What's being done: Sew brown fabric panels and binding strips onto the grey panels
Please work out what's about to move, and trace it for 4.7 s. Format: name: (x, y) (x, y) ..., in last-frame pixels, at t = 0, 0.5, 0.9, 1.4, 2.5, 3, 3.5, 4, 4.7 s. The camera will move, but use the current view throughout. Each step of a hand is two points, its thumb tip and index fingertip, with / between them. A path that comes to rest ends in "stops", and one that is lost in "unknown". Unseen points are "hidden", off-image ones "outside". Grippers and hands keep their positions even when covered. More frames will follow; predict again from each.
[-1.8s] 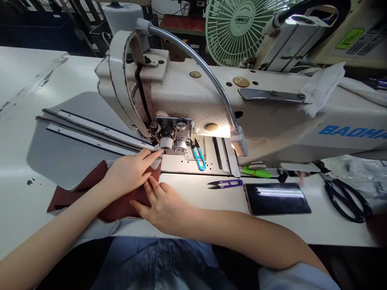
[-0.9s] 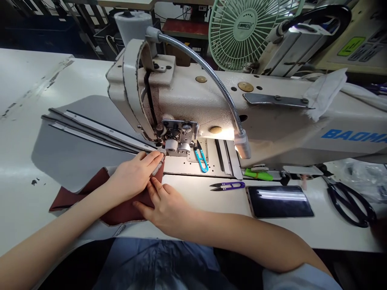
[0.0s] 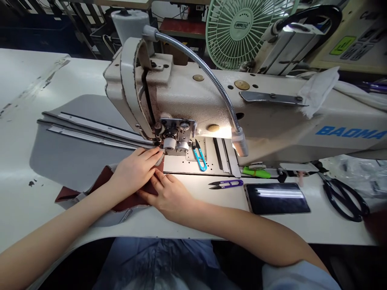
grey-backed brown seat cover panel with sewn side piece: (91, 149) (90, 147) (88, 143) (87, 144) (79, 126) (85, 117) (83, 115) (88, 106) (93, 97)
left hand: (154, 164)/(162, 155) (153, 164)/(161, 157) (151, 155)/(158, 155) (154, 157)/(157, 160) (143, 187)/(153, 177) (144, 176)/(155, 168) (149, 167)/(156, 169) (149, 156)/(156, 162) (153, 143)/(158, 147)
right hand: (151, 198)/(137, 190) (150, 198)/(137, 190) (150, 192)/(137, 183) (154, 186)/(141, 179) (142, 220)/(137, 203) (141, 202)/(141, 189) (148, 199)/(143, 181) (142, 188)/(144, 168) (142, 178)/(145, 157)

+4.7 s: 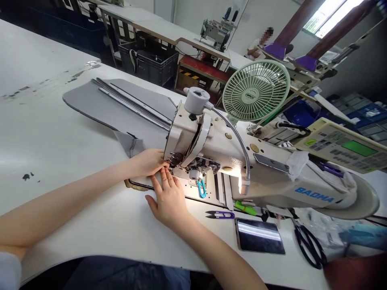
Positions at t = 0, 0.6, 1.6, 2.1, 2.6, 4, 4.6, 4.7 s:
grey-backed brown seat cover panel with sewn side piece: (127, 113) (125, 114) (100, 142) (35, 160) (56, 196) (82, 189) (77, 200) (77, 201)
white binding strip with black edge: hidden hidden hidden hidden hidden (232, 212) (266, 284) outside
left hand: (163, 163)/(166, 167) (164, 162)/(161, 168) (34, 195)/(49, 197) unknown
right hand: (147, 195)/(153, 174) (148, 192)/(152, 174) (155, 195)/(144, 182) (139, 182)/(139, 183) (146, 201)/(146, 201) (224, 182)/(218, 179) outside (213, 263)/(197, 263)

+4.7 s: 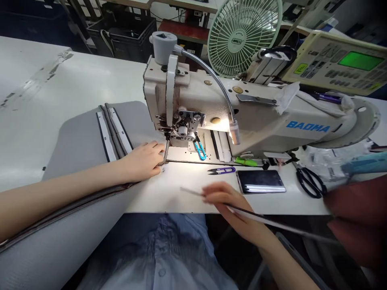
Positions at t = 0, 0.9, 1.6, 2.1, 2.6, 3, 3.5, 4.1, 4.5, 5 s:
grey-backed brown seat cover panel with sewn side piece: (91, 173) (101, 162) (100, 163) (99, 164) (96, 162) (96, 163) (100, 156) (100, 158) (106, 161) (101, 156)
white binding strip with black edge: (254, 216) (160, 217) (161, 219) (160, 218) (161, 215) (158, 214) (158, 210) (159, 196) (162, 185) (163, 184)
left hand: (158, 165)/(154, 168) (159, 161)/(150, 165) (161, 162)/(153, 166) (161, 162)/(154, 167) (162, 159)/(154, 162) (160, 157)/(154, 161) (162, 152)/(158, 155) (155, 155)/(162, 152) (163, 151)/(161, 151) (163, 155)/(163, 155)
right hand: (214, 197)/(202, 202) (162, 170)/(158, 163) (163, 171)/(159, 165) (162, 171)/(159, 167) (163, 168)/(160, 164) (163, 171)/(158, 166) (165, 167)/(160, 162) (166, 168)/(161, 160) (166, 165)/(162, 159) (157, 180)/(150, 177)

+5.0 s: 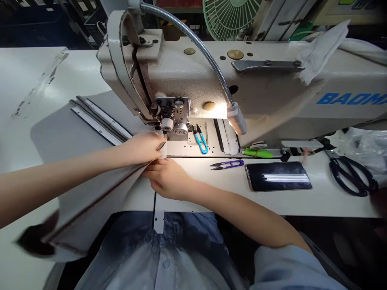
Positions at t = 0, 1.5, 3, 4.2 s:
grey-backed brown seat cover panel with sewn side piece: (88, 157) (94, 135) (95, 104) (95, 93)
white binding strip with black edge: (160, 181) (158, 172) hidden hidden
left hand: (158, 151)/(159, 151) (157, 157)/(163, 145) (154, 155)/(158, 153) (158, 140)/(165, 142)
right hand: (152, 178)/(146, 174) (159, 171)/(158, 165) (161, 166)/(156, 159) (163, 151)/(155, 147)

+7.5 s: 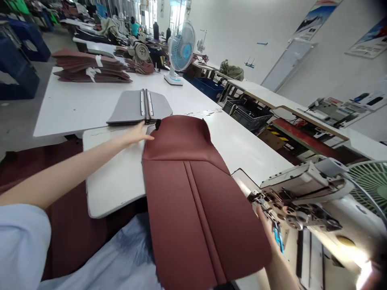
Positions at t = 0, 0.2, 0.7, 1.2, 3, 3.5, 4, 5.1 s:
grey-backed brown seat cover panel with sewn side piece: (193, 201) (191, 203) outside (24, 222) hidden hidden hidden hidden

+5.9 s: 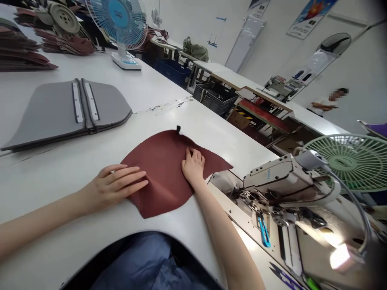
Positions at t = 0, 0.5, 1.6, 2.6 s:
curved brown fabric side panel: (168, 171) (164, 174) (159, 231) (230, 272)
grey panel with two white strips: (76, 109) (76, 109) (188, 159) (214, 200)
right hand: (187, 160)/(188, 149) (189, 160)/(183, 151) (196, 190)/(193, 177) (212, 243)/(206, 227)

